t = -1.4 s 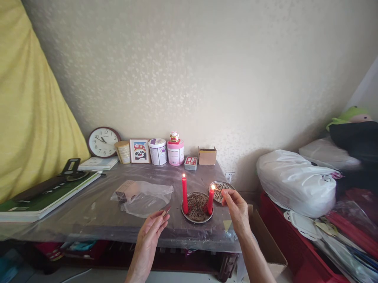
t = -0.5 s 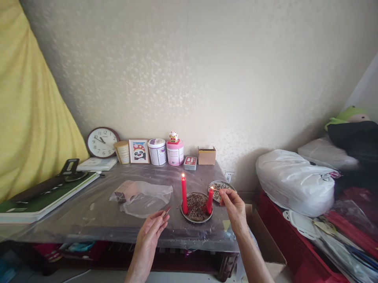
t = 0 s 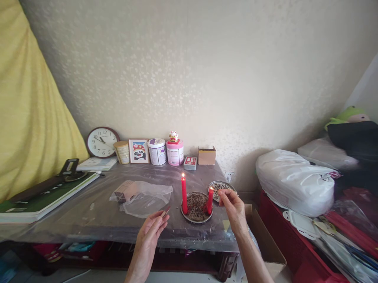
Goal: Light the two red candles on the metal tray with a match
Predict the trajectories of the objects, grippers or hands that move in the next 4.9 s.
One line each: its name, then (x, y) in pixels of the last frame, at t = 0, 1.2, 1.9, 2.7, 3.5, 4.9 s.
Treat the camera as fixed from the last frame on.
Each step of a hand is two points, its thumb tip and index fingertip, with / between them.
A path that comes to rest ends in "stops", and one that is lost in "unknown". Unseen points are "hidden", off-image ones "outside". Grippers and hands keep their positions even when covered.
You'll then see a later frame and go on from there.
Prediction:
small brown matchbox: (166, 212) (166, 212) (166, 212) (166, 212) (186, 238) (192, 250)
wooden matchstick: (216, 190) (216, 190) (223, 189) (222, 183) hidden hidden
left hand: (159, 216)/(164, 212) (160, 217)/(164, 213) (160, 217)/(164, 212) (159, 216)/(164, 212) (183, 244)/(187, 235) (191, 257)/(194, 243)
right hand: (220, 191)/(220, 193) (220, 191)/(219, 193) (227, 189)/(226, 191) (224, 185)/(223, 184) (203, 240)/(200, 241) (192, 258)/(192, 246)

